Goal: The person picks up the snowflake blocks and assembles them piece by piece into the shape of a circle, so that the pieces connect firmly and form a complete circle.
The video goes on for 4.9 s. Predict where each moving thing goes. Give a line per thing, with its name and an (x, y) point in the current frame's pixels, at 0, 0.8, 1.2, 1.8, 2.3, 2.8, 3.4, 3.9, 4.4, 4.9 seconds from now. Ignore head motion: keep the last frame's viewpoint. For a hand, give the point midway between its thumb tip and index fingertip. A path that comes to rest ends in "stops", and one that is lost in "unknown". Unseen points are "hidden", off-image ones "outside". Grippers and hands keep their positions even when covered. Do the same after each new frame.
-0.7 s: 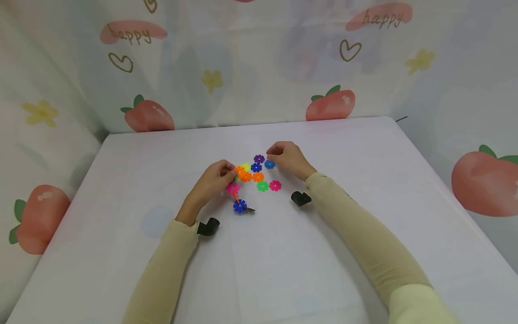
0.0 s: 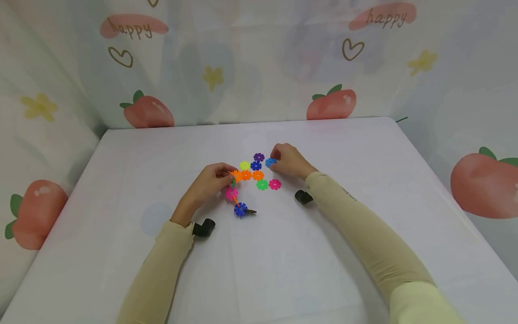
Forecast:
chain of multicolored snowflake blocks: (231, 194) (233, 196) (234, 196) (235, 198) (235, 197) (236, 198) (238, 201) (237, 206) (236, 211) (236, 214)
light blue snowflake block: (270, 163) (273, 163) (260, 167) (250, 173) (250, 174) (249, 176) (247, 178) (244, 180) (239, 182) (238, 186)
left hand: (245, 175) (247, 177) (248, 177) (249, 177) (249, 178) (250, 179) (251, 180) (249, 183) stops
right hand: (280, 163) (282, 163) (269, 169) (261, 175) (261, 175) (259, 177) (259, 178) (267, 160) (263, 164) (269, 168)

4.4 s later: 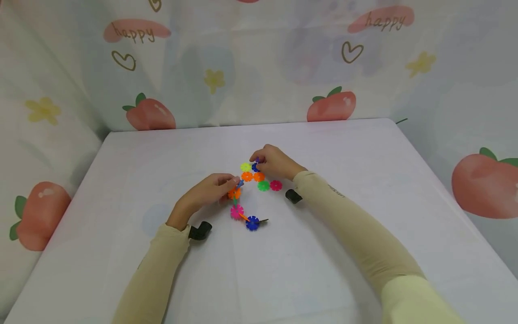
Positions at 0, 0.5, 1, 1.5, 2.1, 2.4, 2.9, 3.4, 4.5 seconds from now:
light blue snowflake block: (240, 184) (239, 187) (239, 188) (240, 187) (239, 189) hidden hidden hidden (233, 198)
dark blue snowflake block: (256, 167) (263, 168) (275, 167) (261, 170) (245, 180) (242, 185) (241, 188) stops
left hand: (250, 185) (251, 188) (250, 193) (251, 191) (250, 191) (249, 194) (250, 196) (248, 191) (246, 188)
right hand: (264, 165) (270, 169) (282, 165) (270, 168) (255, 177) (252, 180) (251, 181) (261, 171) (275, 175)

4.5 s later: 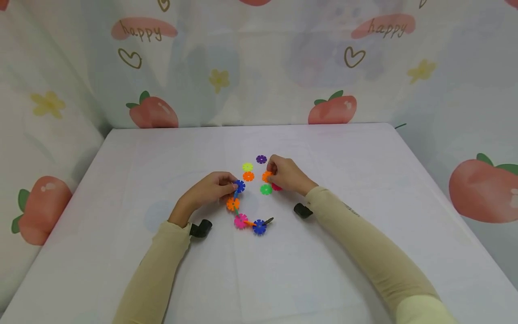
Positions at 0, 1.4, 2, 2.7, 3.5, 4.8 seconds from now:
chain of multicolored snowflake blocks: (241, 221) (240, 224) (241, 224) (240, 226) (242, 232) (243, 233)
light blue snowflake block: (235, 197) (235, 199) (235, 200) (230, 203) (227, 209) (229, 210)
dark blue snowflake block: (240, 187) (239, 191) (239, 192) (233, 194) (227, 199) (229, 201)
orange snowflake block: (266, 176) (246, 185) (246, 185) (239, 187) (234, 191) (235, 192)
light green snowflake block: (266, 190) (266, 190) (266, 190) (266, 190) (268, 184) (244, 188)
right hand: (277, 175) (257, 187) (256, 186) (267, 178) (278, 182) (253, 183)

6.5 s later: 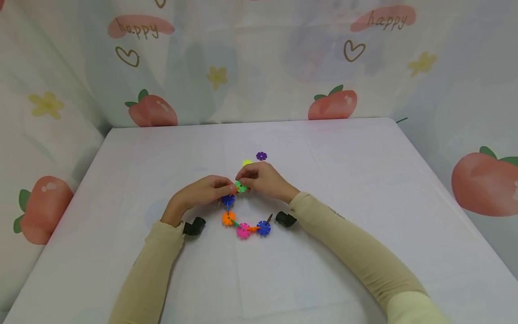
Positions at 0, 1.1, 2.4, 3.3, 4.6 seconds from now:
magenta snowflake block: hidden (277, 187) (266, 182) (246, 186) (243, 189)
right hand: (249, 181) (269, 170) (276, 183) (257, 190) (255, 190)

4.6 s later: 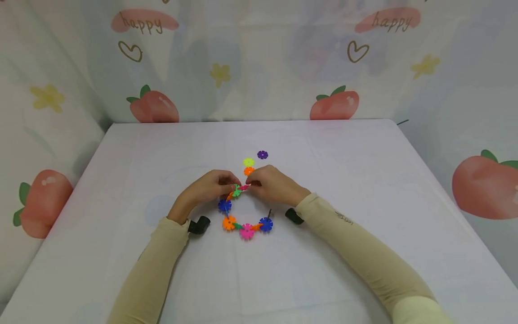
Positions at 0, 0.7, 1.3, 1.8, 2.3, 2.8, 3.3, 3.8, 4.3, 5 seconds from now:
chain of multicolored snowflake blocks: (247, 232) (247, 231) (249, 220) stops
light green snowflake block: (236, 192) (235, 192) (230, 189) (228, 188) stops
magenta snowflake block: (244, 187) (243, 188) (236, 183) (235, 183) stops
purple snowflake block: (262, 155) (262, 155) (262, 155) (262, 155) (260, 155) (262, 154) (264, 157) (264, 162) (252, 173) (240, 181)
right hand: (257, 188) (277, 217) (268, 201) (267, 182) (269, 150) (271, 155) (275, 155) (275, 160) (264, 172) (251, 178)

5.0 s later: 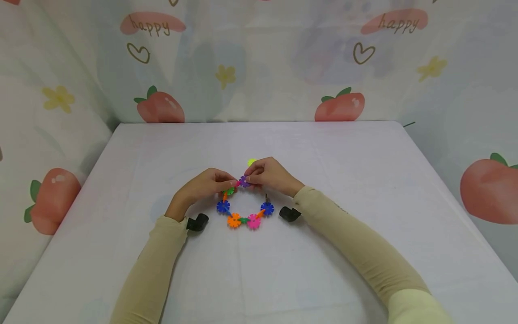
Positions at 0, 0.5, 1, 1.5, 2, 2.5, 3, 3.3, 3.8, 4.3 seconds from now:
orange snowflake block: (253, 172) (253, 172) (253, 172) (253, 172) (253, 171) (259, 174) (258, 177) (254, 181) (250, 183) (248, 183)
right hand: (255, 179) (253, 179) (252, 180) (259, 166) (263, 171) (267, 175) (269, 182) (264, 187) (260, 188) (256, 188)

